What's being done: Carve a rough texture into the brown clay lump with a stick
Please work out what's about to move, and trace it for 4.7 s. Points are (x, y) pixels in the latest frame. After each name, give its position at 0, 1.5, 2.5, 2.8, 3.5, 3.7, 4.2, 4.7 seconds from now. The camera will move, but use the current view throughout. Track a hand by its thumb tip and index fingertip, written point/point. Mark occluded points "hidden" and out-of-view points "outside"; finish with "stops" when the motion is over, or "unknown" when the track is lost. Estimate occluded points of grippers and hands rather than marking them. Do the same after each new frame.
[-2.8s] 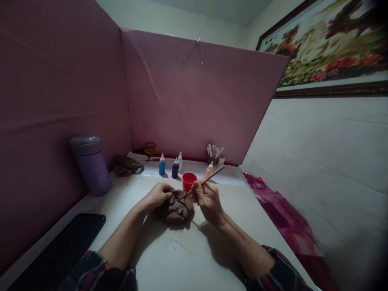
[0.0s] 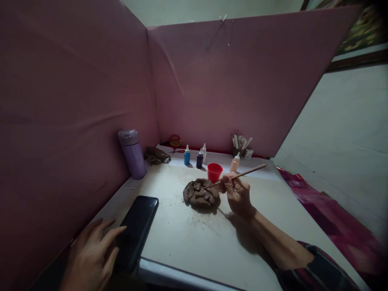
thin wooden stick: (236, 176) (235, 177) (232, 178) (233, 178) (238, 177) (237, 177) (246, 164) (255, 169)
black smartphone: (135, 230) (135, 230) (119, 221) (117, 220) stops
left hand: (114, 242)/(125, 229) (133, 226)/(119, 208) (126, 218)/(111, 194) (124, 218)/(114, 196) (195, 183)/(196, 174) (201, 184)/(203, 183) stops
right hand: (224, 179)/(222, 184) (223, 179)/(222, 184) (224, 179)/(220, 184) (224, 179)/(221, 184) (231, 177)/(226, 184) (230, 177)/(225, 184) (237, 163)/(232, 165) (246, 167)/(238, 169)

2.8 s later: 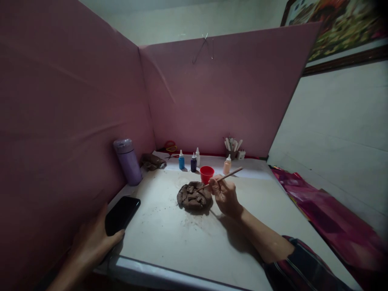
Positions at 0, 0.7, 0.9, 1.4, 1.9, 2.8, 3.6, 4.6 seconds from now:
thin wooden stick: (220, 179) (224, 178) (224, 178) (232, 165) (239, 170) (227, 173) (224, 177) (223, 177)
left hand: (120, 223)/(110, 203) (187, 186)/(189, 178) (194, 187)/(196, 186) (195, 188)/(199, 186) (194, 185)/(197, 184) (192, 192)/(198, 186) stops
right hand: (212, 180)/(209, 186) (217, 179)/(214, 185) (217, 179)/(213, 185) (224, 165)/(220, 167) (231, 169)/(225, 171) (220, 173)/(216, 180) (224, 169)/(221, 179) (223, 171)/(218, 180)

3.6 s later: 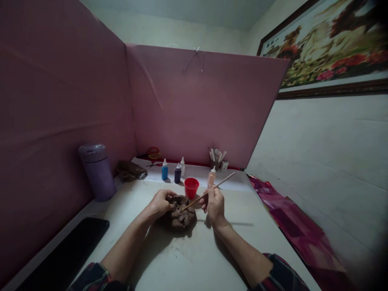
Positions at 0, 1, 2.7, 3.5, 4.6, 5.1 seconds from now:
thin wooden stick: (209, 192) (208, 191) (211, 192) (223, 180) (204, 189) (187, 237)
left hand: (174, 208)/(179, 198) (173, 209)/(180, 199) (181, 199)/(184, 199) stops
right hand: (210, 182)/(206, 193) (209, 184)/(203, 195) (207, 192)/(202, 198) (217, 179)/(211, 181) (198, 191)/(195, 199) (178, 225)/(184, 232)

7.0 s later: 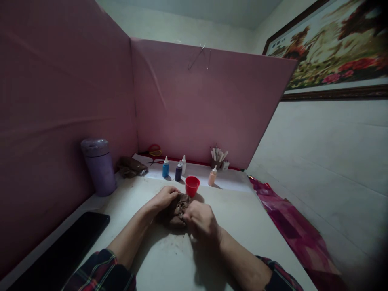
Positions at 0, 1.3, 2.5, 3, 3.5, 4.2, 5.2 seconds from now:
thin wooden stick: (189, 224) (221, 180) (225, 185) (223, 184) (197, 208) (204, 191) (223, 185)
right hand: (185, 217)/(185, 225) (212, 178)/(206, 180) (217, 183)/(210, 184) (215, 181)/(208, 183) (187, 207)/(185, 215) (198, 190)/(194, 199) (218, 181)/(209, 186)

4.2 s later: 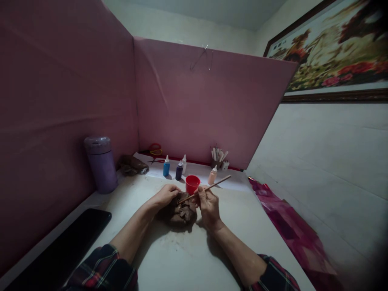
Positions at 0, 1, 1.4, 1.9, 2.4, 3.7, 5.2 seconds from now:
thin wooden stick: (205, 190) (223, 184) (203, 204) (202, 192) (203, 191) (200, 201) (205, 198)
right hand: (199, 189)/(194, 198) (219, 180)/(210, 185) (191, 206)/(188, 214) (193, 195)/(190, 204) (200, 186)/(195, 196) (189, 202)/(186, 210) (195, 198)/(190, 203)

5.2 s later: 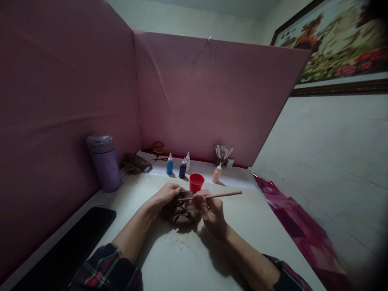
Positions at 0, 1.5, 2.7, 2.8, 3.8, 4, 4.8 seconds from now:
thin wooden stick: (210, 196) (206, 196) (219, 195) (218, 195) (216, 178) (224, 178) (189, 219)
left hand: (185, 192)/(186, 195) (184, 192)/(187, 195) (184, 201)/(190, 199) stops
right hand: (200, 197)/(194, 201) (197, 199)/(193, 206) (209, 194)/(204, 200) (208, 194)/(204, 200) (209, 178)/(205, 183) (216, 178)/(210, 181) (190, 208)/(189, 215)

